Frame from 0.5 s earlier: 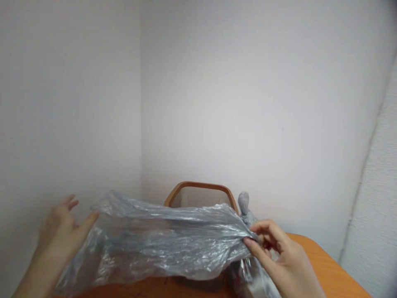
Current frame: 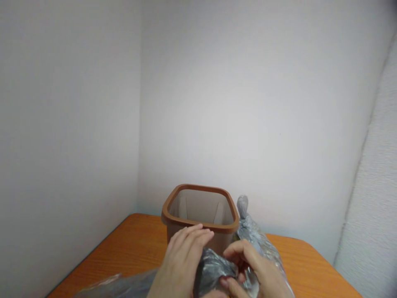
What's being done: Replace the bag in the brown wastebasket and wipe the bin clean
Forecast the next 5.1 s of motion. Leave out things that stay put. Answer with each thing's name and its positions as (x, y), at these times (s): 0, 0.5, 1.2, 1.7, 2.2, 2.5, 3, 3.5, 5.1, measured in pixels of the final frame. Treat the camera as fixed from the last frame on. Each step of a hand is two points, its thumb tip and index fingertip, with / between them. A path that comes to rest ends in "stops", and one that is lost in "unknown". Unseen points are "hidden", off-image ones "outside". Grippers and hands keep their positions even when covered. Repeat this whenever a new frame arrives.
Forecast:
empty gray plastic bag: (202, 276) (200, 279) (227, 288) (209, 275) (208, 271) (205, 282) (208, 273) (204, 276) (144, 281)
left hand: (219, 292)/(213, 239) (202, 253)/(203, 251) outside (215, 284)/(217, 276) (207, 261)/(212, 269) (217, 297)/(217, 284) (217, 279)/(219, 283) (203, 291)/(205, 292) (134, 226)/(130, 248)

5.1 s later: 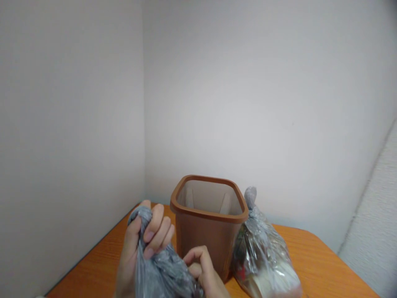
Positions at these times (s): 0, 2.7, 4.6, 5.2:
empty gray plastic bag: (158, 265) (230, 281) (124, 233) (118, 231)
left hand: (145, 214)/(143, 234) outside/(228, 276) (127, 243)/(123, 238) (120, 228)/(113, 234)

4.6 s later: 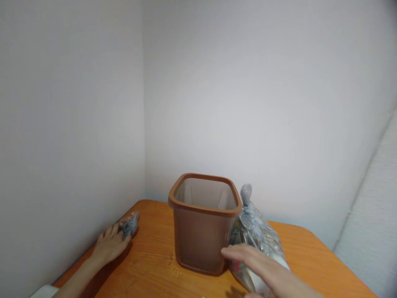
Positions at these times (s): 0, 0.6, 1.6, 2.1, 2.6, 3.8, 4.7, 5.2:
empty gray plastic bag: (126, 228) (120, 226) (116, 226) (116, 226) (116, 226) (111, 232) (108, 206) (108, 206)
translucent bag filled with trash: (257, 240) (257, 240) (244, 225) (243, 205) hidden (176, 172) (177, 174) (177, 176)
left hand: (128, 237)/(125, 232) (122, 223)/(115, 229) (181, 191)/(187, 195) (182, 190)/(189, 194) (179, 189)/(186, 194) (141, 210)/(131, 217) (200, 190)/(196, 191) (200, 201)/(194, 200)
right hand: outside/(224, 258) (254, 227)/(257, 207) (255, 218)/(254, 218) (291, 201)/(297, 200) unknown

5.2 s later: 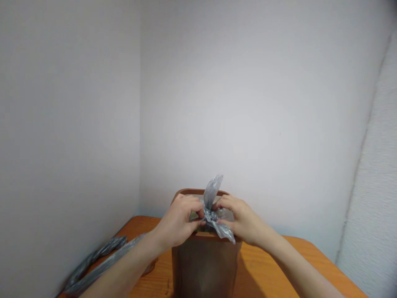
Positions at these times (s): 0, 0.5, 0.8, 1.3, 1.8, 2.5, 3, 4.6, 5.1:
translucent bag filled with trash: (210, 223) (209, 224) (209, 222) (207, 223) (209, 224) (205, 220) (205, 217) (206, 224) (207, 228)
left hand: (209, 226)/(202, 225) (203, 208)/(203, 209) (202, 212)/(201, 215) (196, 209)/(196, 212) (206, 216)/(201, 211) (192, 201)/(189, 204) (180, 196)/(182, 192) (164, 235)/(164, 241) (162, 236)/(172, 237)
right hand: (218, 220)/(214, 216) (219, 205)/(218, 208) (220, 208)/(220, 209) (210, 214)/(212, 210) (218, 215)/(220, 215) (222, 209)/(221, 209) (236, 208)/(238, 215) (255, 251)/(247, 248) (252, 253)/(248, 259)

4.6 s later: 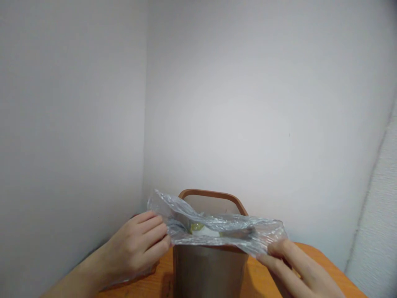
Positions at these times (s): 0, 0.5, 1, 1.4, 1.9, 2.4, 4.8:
translucent bag filled with trash: (211, 230) (211, 233) (212, 223) (212, 223) (208, 217) (209, 218) (211, 224)
left hand: (167, 240)/(166, 246) (164, 239)/(174, 241) (171, 221)/(182, 221) (188, 207)/(185, 206) (192, 186)/(185, 195) (177, 205)/(169, 214) (136, 206)/(134, 205)
right hand: (264, 262)/(255, 259) (259, 263)/(255, 269) (280, 230)/(278, 235) (242, 206)/(240, 204) (230, 191)/(232, 198) (252, 211)/(252, 219) (315, 238)/(308, 238)

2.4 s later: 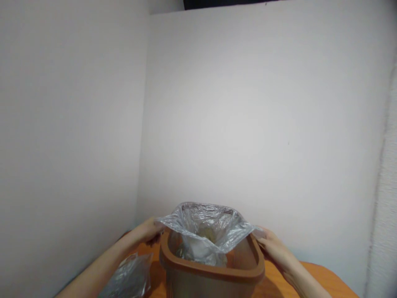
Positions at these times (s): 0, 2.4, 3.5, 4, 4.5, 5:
translucent bag filled with trash: (205, 235) (205, 244) (205, 234) (205, 231) (205, 232) (206, 228)
left hand: (171, 220)/(162, 230) (123, 222)/(121, 222) (157, 221)/(155, 226) unknown
right hand: (251, 227)/(252, 236) (322, 261)/(314, 261) (263, 242)/(265, 252) (239, 213)/(237, 212) (232, 209)/(232, 215) (241, 196)/(245, 198)

